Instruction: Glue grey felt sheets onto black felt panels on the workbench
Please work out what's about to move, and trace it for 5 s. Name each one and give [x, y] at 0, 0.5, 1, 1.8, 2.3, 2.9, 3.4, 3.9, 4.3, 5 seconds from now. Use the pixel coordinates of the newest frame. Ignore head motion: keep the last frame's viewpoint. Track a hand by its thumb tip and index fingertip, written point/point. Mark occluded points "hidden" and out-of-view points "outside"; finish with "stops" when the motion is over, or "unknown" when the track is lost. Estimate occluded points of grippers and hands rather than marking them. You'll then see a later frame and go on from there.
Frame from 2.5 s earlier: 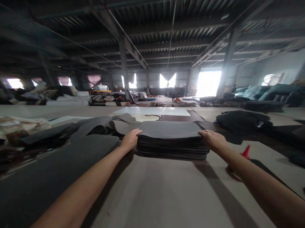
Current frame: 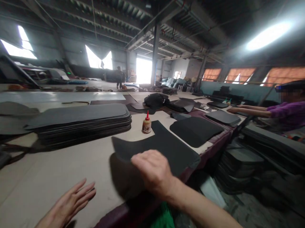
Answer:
black rounded felt panel: [150, 155] [113, 182] [107, 182] stops
glue bottle with red nozzle: [147, 125] [147, 125] [147, 125] [147, 125] [141, 129] [133, 135] [90, 175] [71, 199] [66, 200] [64, 172]
right hand: [138, 168]/[130, 165] [142, 165]/[140, 160] [146, 168]/[144, 162] [147, 133]/[153, 124] unknown

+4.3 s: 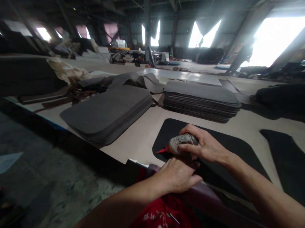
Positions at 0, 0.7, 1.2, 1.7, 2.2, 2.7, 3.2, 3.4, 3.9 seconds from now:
glue bottle with red nozzle: [181, 144] [179, 126] [181, 114] [214, 118] [271, 138] outside outside outside outside
left hand: [203, 180]/[201, 167] [204, 180]/[201, 166] [203, 180]/[201, 166] [198, 178]/[200, 165] [196, 173]/[199, 163] [196, 172]/[198, 163] [197, 172]/[198, 162] [198, 173]/[198, 162] [184, 150]/[188, 147]
right hand: [180, 145]/[181, 139] [179, 127]/[179, 122] [181, 116]/[182, 111] [213, 121]/[215, 116] [268, 139]/[272, 134] [303, 157]/outside outside outside [299, 215]/[301, 202]

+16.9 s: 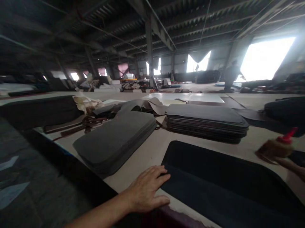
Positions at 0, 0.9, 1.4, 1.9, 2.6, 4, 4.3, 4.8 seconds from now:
glue bottle with red nozzle: hidden [257, 143] [218, 177] [193, 179] [185, 175] [197, 176] [221, 182] outside
left hand: [168, 206]/[170, 177] [165, 198]/[170, 177] [164, 187]/[167, 165] [164, 188]/[164, 162] [165, 187]/[165, 163] stops

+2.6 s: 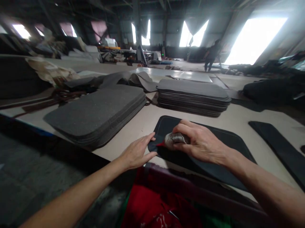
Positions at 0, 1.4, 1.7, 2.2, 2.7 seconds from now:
glue bottle with red nozzle: [174, 141] [186, 142] [206, 145] [267, 167] hidden
right hand: [174, 144]/[175, 138] [185, 146]/[186, 139] [203, 149]/[202, 143] [265, 171]/[263, 164] unknown

